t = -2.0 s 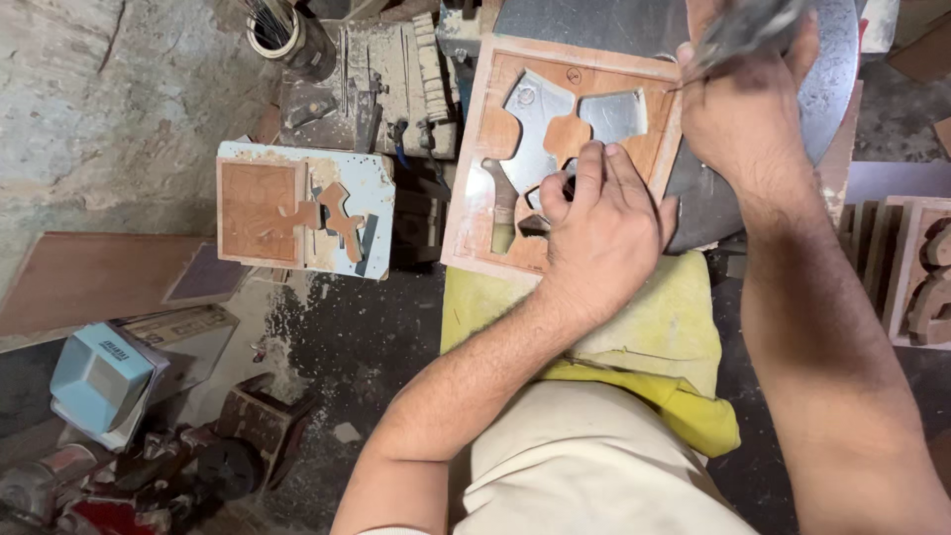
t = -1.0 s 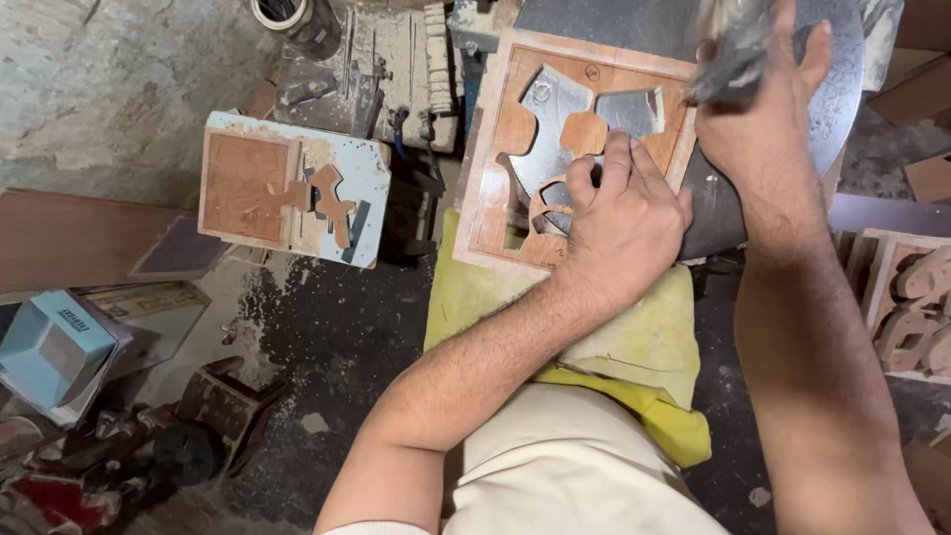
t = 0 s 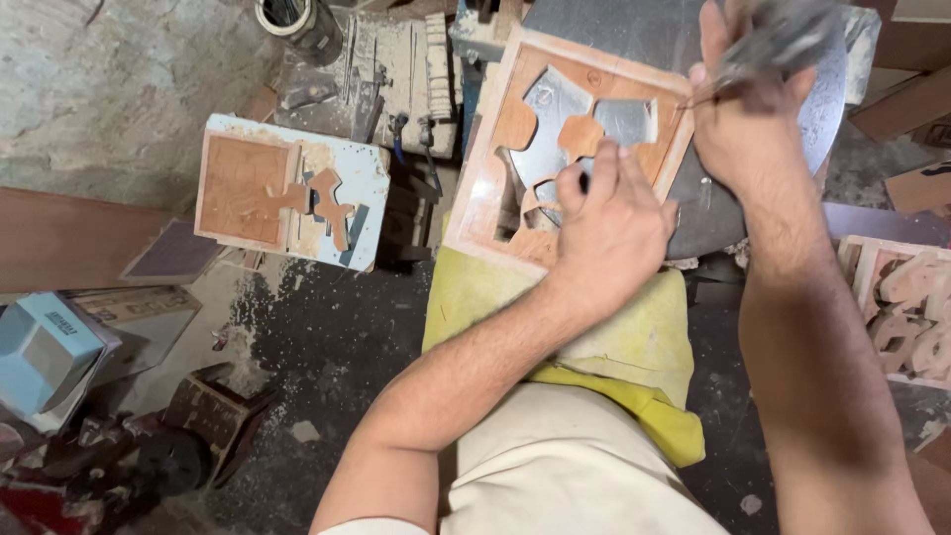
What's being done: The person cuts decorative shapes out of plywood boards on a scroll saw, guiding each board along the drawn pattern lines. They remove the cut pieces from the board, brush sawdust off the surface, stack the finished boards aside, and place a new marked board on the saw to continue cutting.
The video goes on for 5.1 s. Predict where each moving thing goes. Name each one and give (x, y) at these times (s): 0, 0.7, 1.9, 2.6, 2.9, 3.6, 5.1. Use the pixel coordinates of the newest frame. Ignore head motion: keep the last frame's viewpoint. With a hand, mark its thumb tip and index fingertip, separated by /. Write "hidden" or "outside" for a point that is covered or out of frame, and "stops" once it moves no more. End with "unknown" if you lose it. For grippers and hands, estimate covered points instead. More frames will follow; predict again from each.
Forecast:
plywood board with cut-out openings: (572, 156) (579, 58) (638, 58) (631, 56) (628, 61) (619, 56) (633, 54)
left hand: (670, 206)/(625, 155) (573, 134)/(590, 75) (562, 117)/(626, 78) (568, 133)/(626, 90) (570, 152)/(621, 96) (715, 123)/(694, 80) (538, 64)/(506, 24)
right hand: (703, 81)/(717, 17) (688, 122)/(687, 116) (816, 150)/(853, 119) (833, 103)/(847, 80) (891, 35)/(890, 17) outside/(814, 15) outside

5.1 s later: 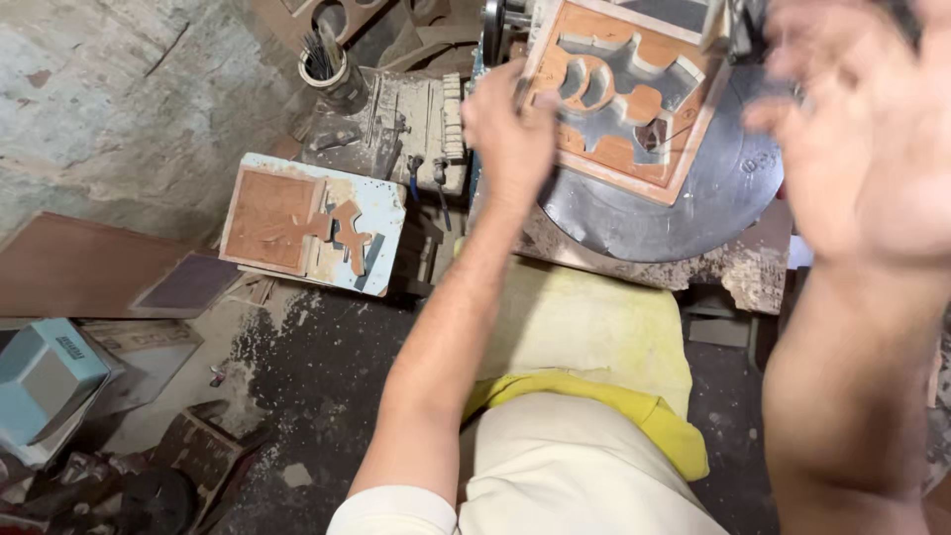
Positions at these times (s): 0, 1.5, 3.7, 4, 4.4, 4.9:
plywood board with cut-out openings: (624, 95) (534, 163) hidden (566, 175) (548, 164) (534, 163)
large curvy plywood cutout: (349, 233) (349, 233) (347, 227) (342, 221) (394, 132) (527, 132)
large curvy plywood cutout: hidden hidden hidden hidden (405, 143) (551, 143)
left hand: (548, 102)/(522, 71) (483, 251)/(485, 239) (370, 249)/(351, 258) (360, 242)/(350, 250) (385, 196)/(373, 182) (498, 194)/(485, 178)
right hand: (929, 116)/(848, 63) (620, 218)/(633, 194) unknown

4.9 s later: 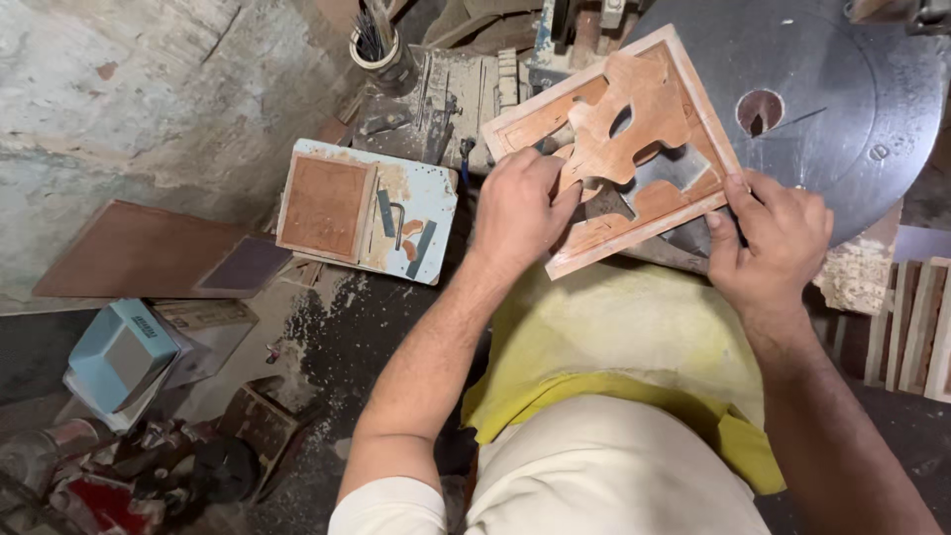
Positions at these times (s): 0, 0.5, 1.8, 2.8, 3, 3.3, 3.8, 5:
plywood board with cut-out openings: (612, 152) (616, 148) (614, 156) (628, 164) (630, 163) (633, 149) (628, 158) (616, 159)
large curvy plywood cutout: (612, 119) (626, 118) (605, 125) (579, 137) (580, 135) (571, 118) (591, 126) (590, 120)
large curvy plywood cutout: (639, 131) (652, 129) (661, 173) (675, 189) (678, 187) (675, 180) (672, 179) (655, 179)
small curved plywood cutout: (409, 250) (409, 250) (409, 250) (409, 250) (409, 250) (437, 249) (520, 245) (577, 244)
left hand: (574, 188)/(560, 170) (597, 188)/(578, 166) (549, 233)/(534, 214) (420, 263)/(399, 262) (422, 244)/(401, 247) (415, 246)/(407, 251) (535, 255)/(518, 234) (544, 265)/(511, 220)
right hand: (716, 213)/(728, 186) (711, 213)/(726, 187) (719, 214)/(730, 189) (711, 223)/(712, 203) (716, 223)/(717, 199) (720, 213)/(736, 180) (735, 222)/(742, 196) (714, 214)/(732, 184)

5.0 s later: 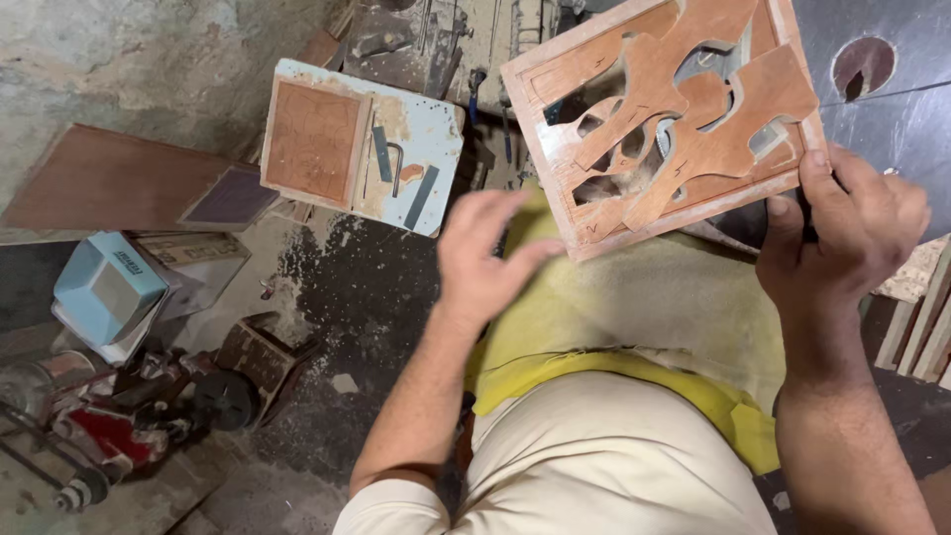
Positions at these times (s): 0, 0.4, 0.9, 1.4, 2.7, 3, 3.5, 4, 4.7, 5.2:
plywood board with cut-out openings: (664, 119) (674, 118) (686, 125) (693, 133) (679, 108) (678, 109) (662, 107) (662, 168) (860, 358) outside
large curvy plywood cutout: (654, 77) (662, 76) (701, 97) (705, 95) (656, 66) (656, 67) (651, 68) (663, 133) (887, 333) outside
large curvy plywood cutout: (710, 149) (727, 146) (740, 167) (744, 179) (714, 140) (712, 141) (713, 141) (715, 219) (865, 425) outside
small curved plywood cutout: (603, 220) (612, 221) (653, 231) (656, 240) (600, 215) (598, 216) (594, 216) (581, 276) (710, 392) outside
small curved plywood cutout: (412, 172) (412, 172) (412, 172) (408, 174) (570, 61) (566, 59) (563, 60) (566, 117) (830, 257) outside
left hand: (563, 245)/(528, 189) (426, 199)/(411, 192) (416, 188)/(392, 169) (406, 176)/(403, 166) (570, 84)/(546, 48) (570, 79)/(544, 41) (553, 171)/(559, 158) (547, 228)/(552, 205) (745, 349)/(752, 319) (782, 345)/(776, 315)
right hand: (778, 199)/(812, 164) (790, 185)/(812, 161) (774, 220)/(770, 205) (790, 228)/(790, 210) (782, 201)/(804, 174) (786, 201)/(803, 174) (783, 198)/(803, 166) (831, 270)/(842, 225) (911, 478)/(905, 445) outside

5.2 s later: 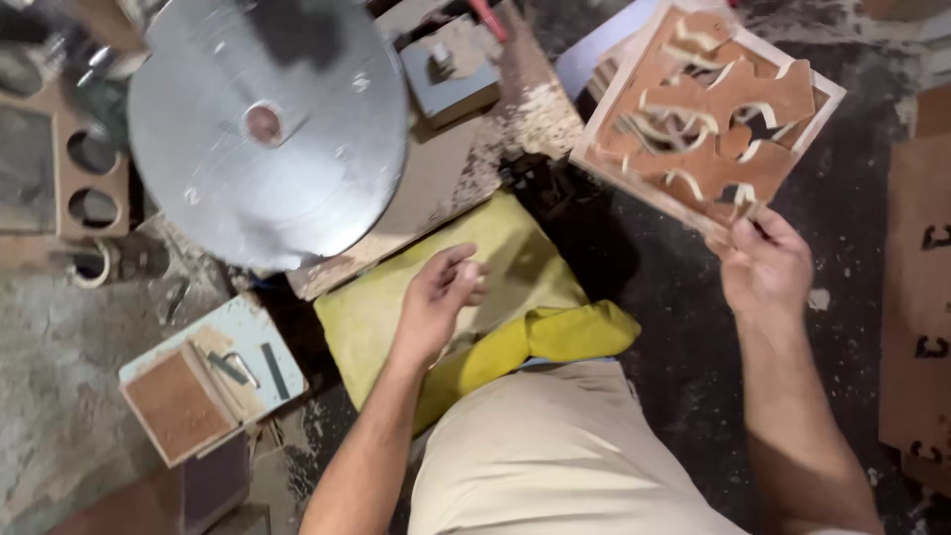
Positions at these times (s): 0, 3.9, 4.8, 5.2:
uncut plywood board with drawn pattern: (178, 406) (141, 397) (215, 390) (208, 409)
left hand: (471, 270)/(472, 248) (148, 452)/(164, 445) (211, 513)/(230, 483) outside/(200, 510)
right hand: (741, 221)/(737, 204) (429, 231)/(415, 222) (238, 385)/(189, 351) (235, 378)/(203, 328)

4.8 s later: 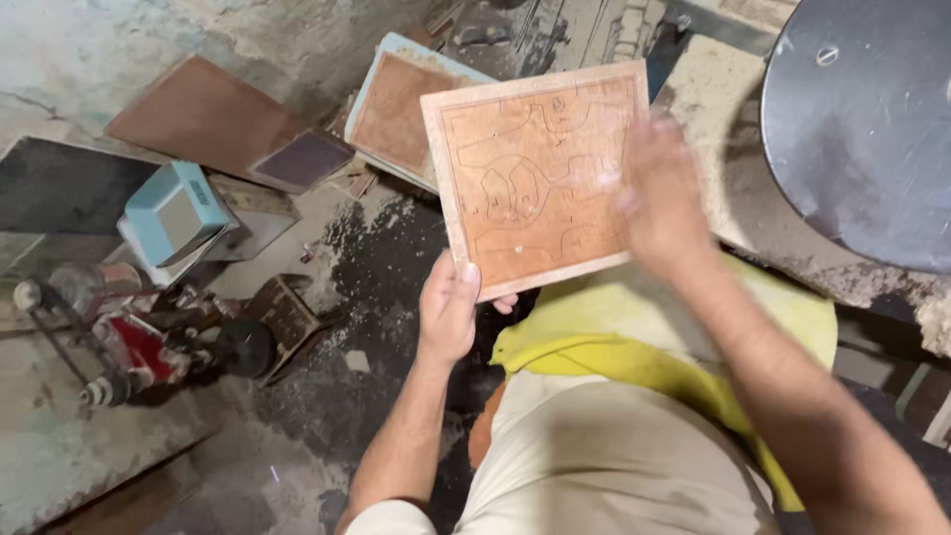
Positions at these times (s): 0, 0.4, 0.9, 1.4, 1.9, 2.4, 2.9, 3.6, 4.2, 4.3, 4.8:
uncut plywood board with drawn pattern: (541, 178) (525, 187) (494, 193) (495, 185) (536, 187) (527, 216) (537, 216) (488, 196) (601, 121) (613, 139) (611, 170)
left hand: (473, 267)/(493, 259) (429, 267)/(456, 249) (413, 266)/(436, 254) (416, 265)/(436, 252) (451, 252)/(452, 251) (427, 259)/(440, 261) (437, 265)/(457, 250) (429, 244)/(438, 242) (448, 180)/(435, 166) (475, 186)/(461, 177) (494, 185)/(480, 179)
right hand: (601, 214)/(612, 148) (617, 211)/(653, 150) (603, 223)/(603, 219) (593, 145)/(591, 154) (611, 167)/(620, 166) (633, 127)/(644, 146) (461, 275)/(430, 227) (528, 287)/(514, 235) (608, 183)/(613, 156) (627, 192)/(630, 165) (638, 220)/(637, 195)

